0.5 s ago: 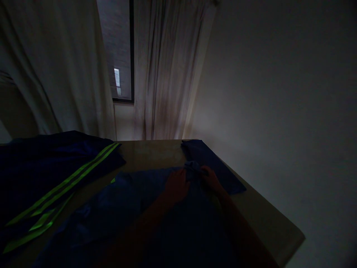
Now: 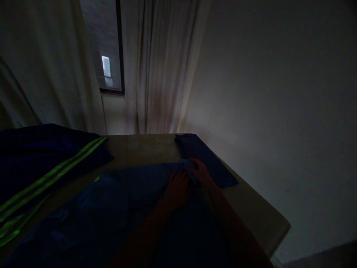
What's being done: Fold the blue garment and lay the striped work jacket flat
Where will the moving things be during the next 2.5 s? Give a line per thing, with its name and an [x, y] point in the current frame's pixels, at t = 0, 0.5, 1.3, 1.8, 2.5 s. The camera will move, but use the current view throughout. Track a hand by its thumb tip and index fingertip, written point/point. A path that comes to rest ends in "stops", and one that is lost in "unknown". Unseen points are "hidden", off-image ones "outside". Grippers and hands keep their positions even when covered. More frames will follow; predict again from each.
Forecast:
right hand: [189, 166]/[190, 158] [198, 162]/[203, 158] [200, 170]/[194, 164] [200, 166]/[199, 162] [182, 183]/[181, 166]

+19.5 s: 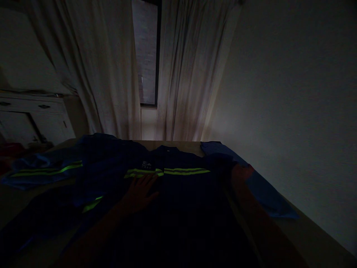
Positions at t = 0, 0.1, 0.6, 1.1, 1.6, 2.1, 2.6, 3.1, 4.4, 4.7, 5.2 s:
navy work jacket with neon chest stripes: [165, 208] [166, 208] [166, 210] [167, 210] [167, 210] [162, 209] [164, 205] [165, 207] [167, 201] stops
left hand: [157, 192]/[158, 176] [157, 192]/[158, 176] [158, 192]/[157, 177] [157, 191]/[155, 179] [149, 185]/[150, 178] [102, 172]/[106, 169] [161, 184]/[162, 174] [157, 180]/[162, 173] [169, 176]/[172, 178] stops
right hand: [237, 160]/[244, 155] [235, 161]/[242, 155] [181, 177]/[185, 168] [184, 177]/[188, 168] unknown

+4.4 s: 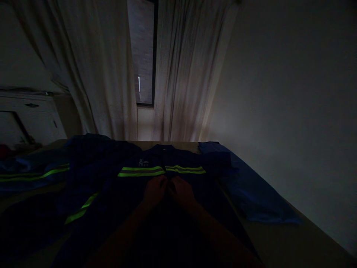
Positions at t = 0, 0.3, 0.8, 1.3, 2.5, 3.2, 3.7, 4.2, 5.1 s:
left hand: [165, 180]/[168, 181] [165, 179]/[167, 180] [166, 179]/[168, 179] [165, 179]/[167, 179] [165, 182]/[170, 178] [165, 195]/[164, 203] [166, 190]/[166, 197] [163, 203]/[169, 198] [171, 213]/[170, 222]
right hand: [168, 187]/[170, 186] [168, 187]/[170, 186] [169, 185]/[169, 185] [169, 184]/[168, 184] [165, 200]/[164, 194] [164, 212]/[166, 207] [169, 205]/[168, 204] [174, 200]/[171, 195] [175, 226]/[174, 222]

